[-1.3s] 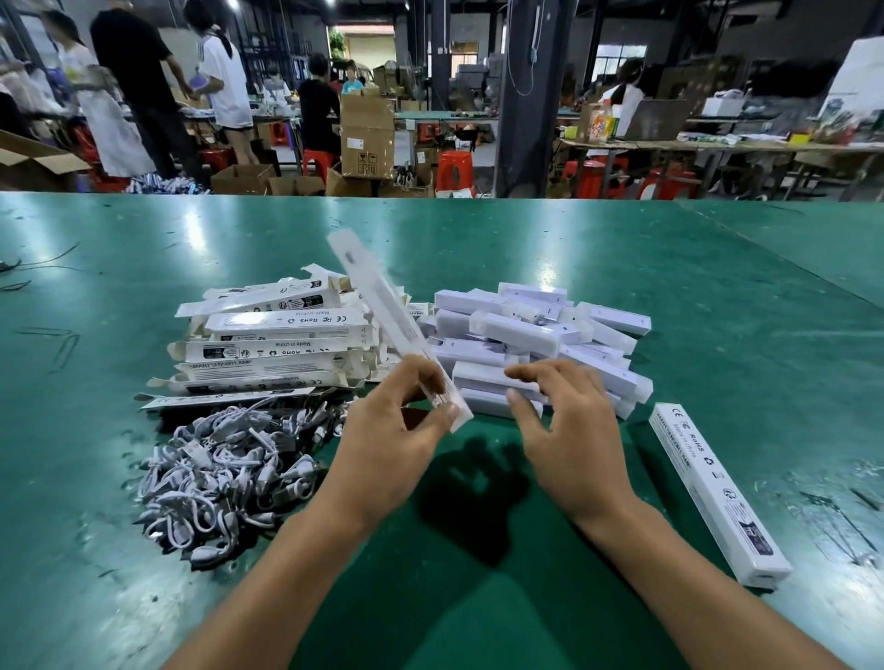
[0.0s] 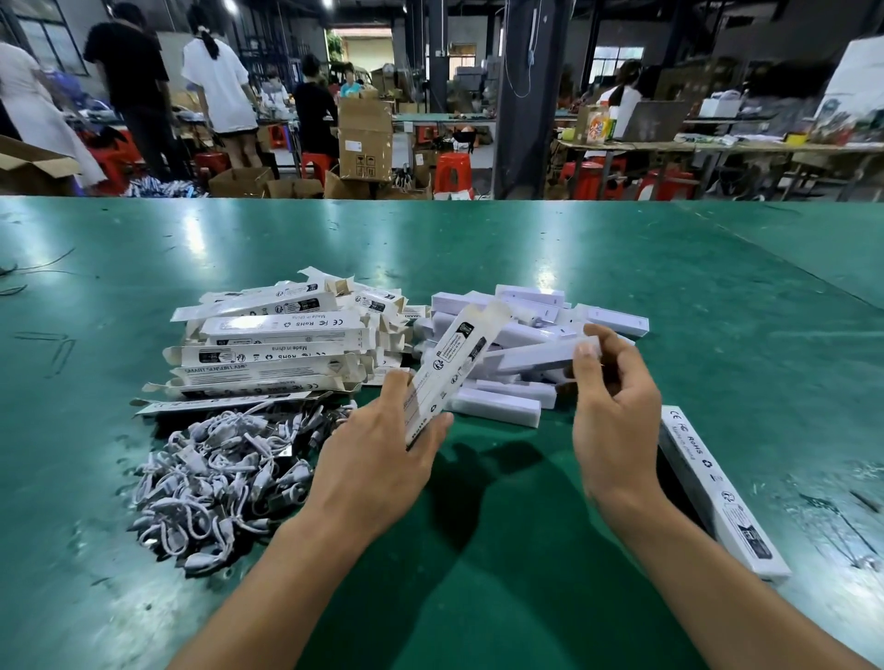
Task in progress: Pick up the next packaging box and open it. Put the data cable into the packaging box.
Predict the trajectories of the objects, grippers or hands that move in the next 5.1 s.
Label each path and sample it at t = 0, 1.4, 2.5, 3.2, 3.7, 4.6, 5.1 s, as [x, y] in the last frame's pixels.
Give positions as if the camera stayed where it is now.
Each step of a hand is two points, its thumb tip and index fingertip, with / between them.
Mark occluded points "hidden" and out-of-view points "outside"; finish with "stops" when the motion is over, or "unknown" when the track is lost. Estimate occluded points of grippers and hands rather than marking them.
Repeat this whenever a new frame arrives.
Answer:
white printed packaging box: [445, 373] [462, 415] [460, 400] [460, 412] [345, 373] [383, 408] [403, 421]
pale lavender light bar: [536, 356] [552, 365] [515, 363] hidden hidden hidden hidden
coiled white data cable: hidden hidden hidden [362, 421] [384, 421] [482, 445] [494, 447]
left hand: [447, 411]/[415, 393] [462, 446]/[444, 421] [463, 428]/[445, 418] [466, 435]/[455, 399] [345, 345]/[355, 365] [425, 397]/[409, 385] [445, 421]/[425, 403]
right hand: [591, 342]/[585, 325] [578, 343]/[577, 341] [503, 371]/[510, 361] [501, 377]/[502, 375] [443, 442]/[437, 427] [461, 408]/[467, 410] [472, 461]/[491, 448]

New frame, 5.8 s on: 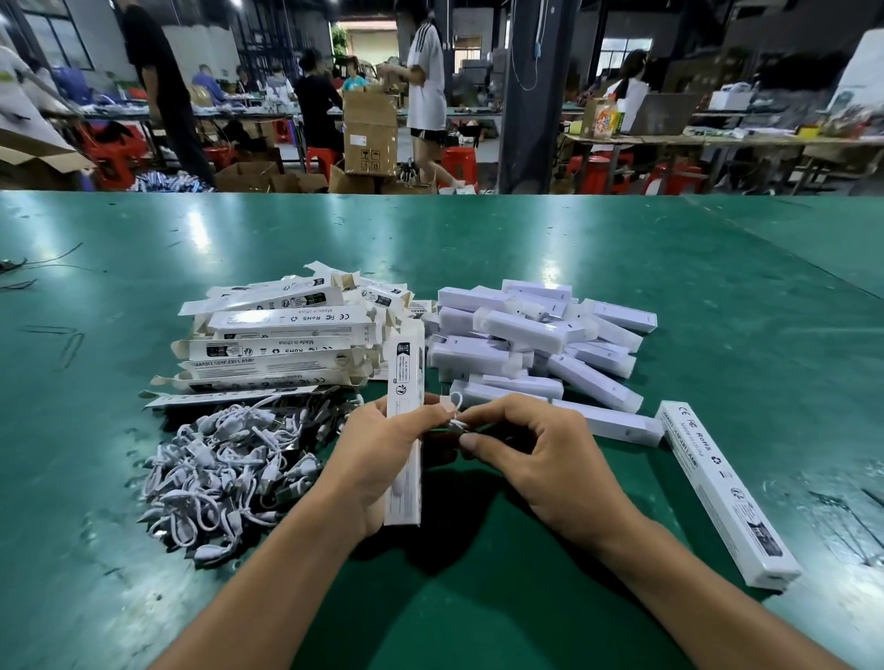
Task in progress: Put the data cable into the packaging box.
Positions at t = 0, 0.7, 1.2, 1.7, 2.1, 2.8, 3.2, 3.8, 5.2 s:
white printed packaging box: [405, 426] [413, 440] [433, 418] [457, 432] [450, 431] [452, 415] [445, 439] [437, 472] [435, 481]
coiled white data cable: [456, 416] [452, 440] [525, 347] [520, 357] hidden hidden hidden hidden hidden
left hand: [450, 408]/[451, 412] [458, 428]/[458, 434] [475, 402]/[463, 396] [504, 444]/[491, 425] [504, 443]/[490, 421] [479, 403]/[475, 335] [477, 396]/[491, 348] [478, 385]/[492, 364] [497, 401]/[503, 365]
right hand: [465, 441]/[460, 423] [457, 451]/[451, 414] [535, 355]/[524, 341] [530, 364]/[515, 350] [517, 370]/[505, 381] [502, 381]/[521, 328] [492, 384]/[487, 362] [494, 384]/[501, 371] [507, 385]/[496, 388]

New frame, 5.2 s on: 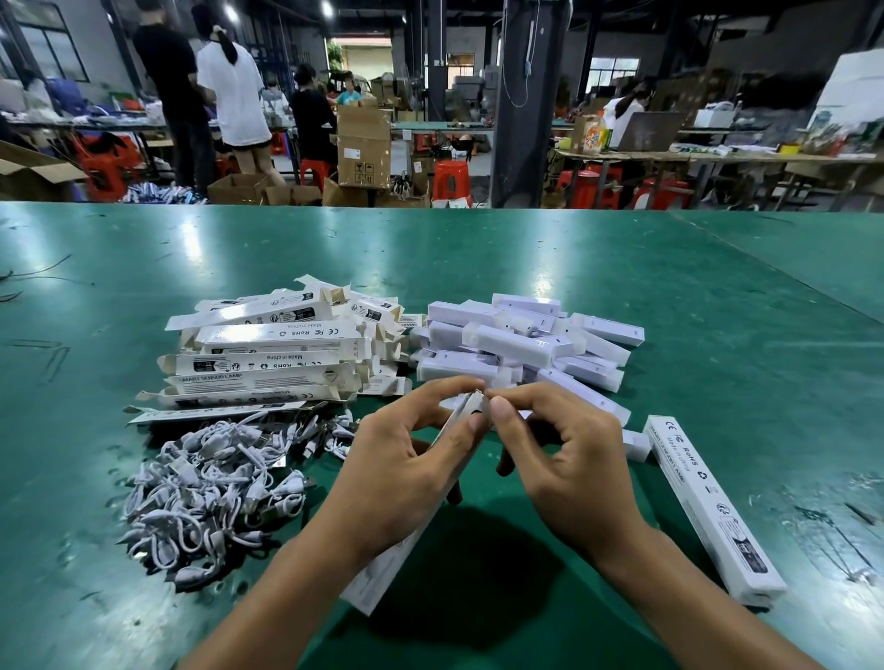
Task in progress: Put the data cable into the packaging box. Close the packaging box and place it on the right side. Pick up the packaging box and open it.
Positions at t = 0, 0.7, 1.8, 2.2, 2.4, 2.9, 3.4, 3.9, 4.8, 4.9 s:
white printed packaging box: [421, 500] [432, 457] [642, 500] [698, 531] [736, 512] [754, 507] [733, 498] stops
white printed packaging box: [276, 334] [276, 334] [276, 334] [276, 334] [276, 334] [276, 334] [276, 334] [271, 337] [381, 370] [385, 376]
white printed packaging box: [714, 506] [714, 506] [714, 506] [714, 506] [761, 496] [776, 492] [765, 487] stops
pale lavender light bar: [631, 443] [631, 443] [631, 443] [631, 443] [606, 439] [595, 437] [604, 430] stops
left hand: [484, 419]/[489, 383] [407, 370]/[394, 374] [474, 448]/[479, 466] [476, 454]/[480, 471] [478, 458]/[482, 474] [482, 461]/[484, 477] [376, 389]/[401, 421] [342, 386]/[390, 398] [445, 397]/[450, 410] [447, 397]/[451, 409]
right hand: [494, 402]/[482, 405] [417, 488]/[434, 400] [628, 503]/[615, 457] [550, 487]/[541, 485] [585, 461]/[580, 463] [574, 444]/[582, 441] [409, 410]/[414, 404] [346, 373]/[347, 366] [459, 462]/[463, 460] [457, 450]/[471, 460]

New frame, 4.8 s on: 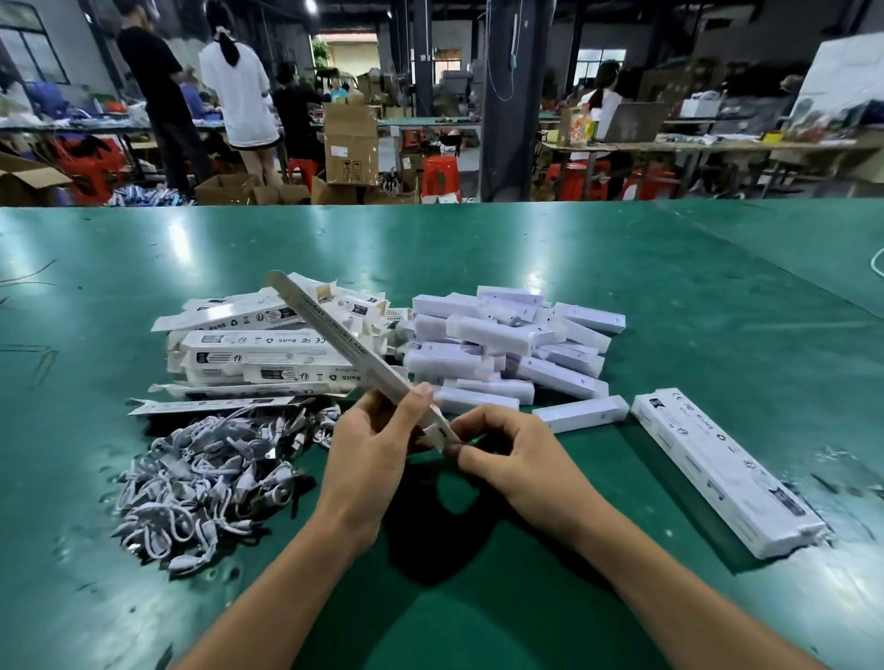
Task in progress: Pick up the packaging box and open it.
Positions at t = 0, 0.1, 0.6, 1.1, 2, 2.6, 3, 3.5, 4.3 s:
white printed packaging box: [362, 359] [366, 365] [404, 371] [413, 361] [415, 372] [425, 358] [416, 361] [418, 361] [414, 350]
left hand: [427, 385]/[434, 398] [428, 384]/[434, 397] [448, 401]/[459, 402] [452, 405]/[403, 372] [455, 403]/[432, 351] [457, 413]/[451, 368] [452, 408]/[434, 367] [449, 402]/[434, 365] [443, 402]/[437, 378]
right hand: [442, 447]/[446, 445] [439, 435]/[453, 445] [448, 427]/[444, 402] [454, 430]/[469, 378] [455, 439]/[456, 377] [470, 414]/[475, 396] [467, 420]/[459, 408] [450, 418]/[452, 406] [452, 425]/[462, 412]

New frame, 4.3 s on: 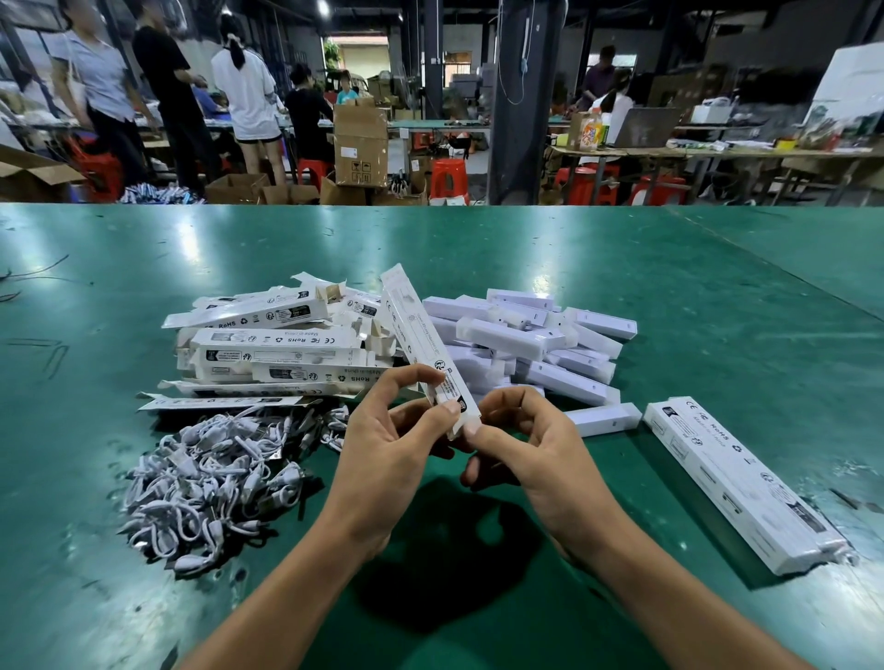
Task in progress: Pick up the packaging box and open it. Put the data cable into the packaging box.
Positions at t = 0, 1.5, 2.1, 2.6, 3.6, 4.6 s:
white printed packaging box: [427, 352] [447, 361] [450, 408] [458, 412] [461, 427] [465, 430]
pale lavender light bar: [597, 420] [597, 420] [589, 423] [566, 359] [562, 375] hidden
left hand: [453, 405]/[448, 381] [466, 396]/[441, 360] [456, 452]/[441, 409] [474, 426]/[457, 412] [483, 438]/[464, 410] [487, 437]/[473, 420]
right hand: [463, 429]/[472, 416] [476, 423]/[465, 398] [562, 432]/[542, 386] [542, 363]/[557, 348] [599, 347]/[602, 347] [510, 382]/[506, 401]

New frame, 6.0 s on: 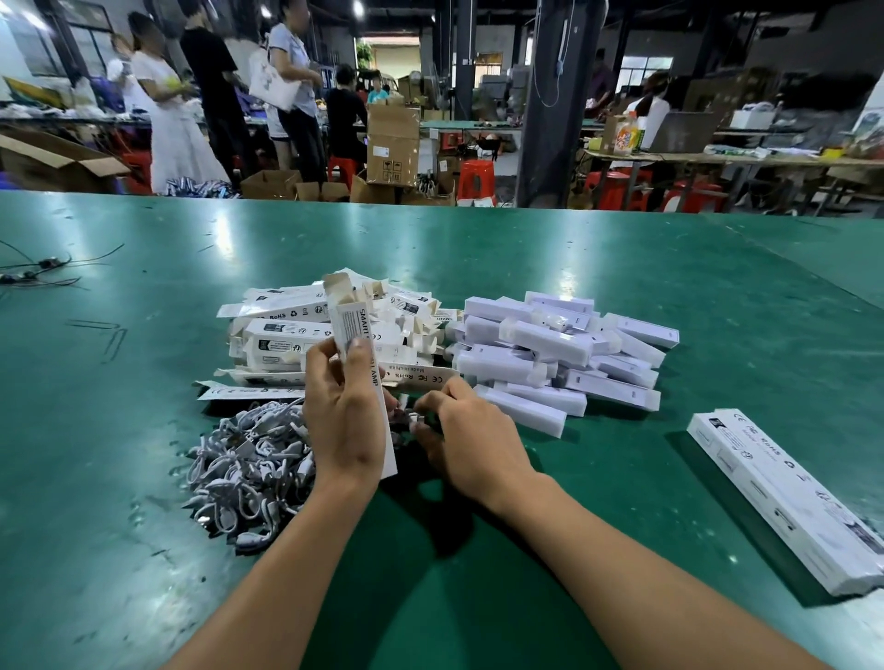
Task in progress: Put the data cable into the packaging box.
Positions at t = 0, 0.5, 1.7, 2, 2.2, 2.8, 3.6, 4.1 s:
white printed packaging box: [362, 376] [381, 370] [454, 426] [449, 426] [454, 426] [453, 417] [492, 408] [499, 411]
coiled white data cable: [406, 414] [445, 421] [514, 404] [517, 401] [520, 400] [516, 406] [566, 362] hidden
left hand: [360, 337]/[361, 343] [418, 349]/[392, 344] [505, 405]/[491, 398] [500, 414]/[491, 391] [515, 416]/[495, 400] [503, 399]/[487, 392] [521, 415]/[481, 429] [532, 428]/[504, 432]
right hand: [411, 418]/[414, 400] [464, 389]/[465, 387] [515, 404]/[516, 392] [527, 400]/[530, 384] [525, 403]/[525, 390] [504, 417]/[509, 399] [571, 371]/[575, 356] [541, 387]/[531, 380]

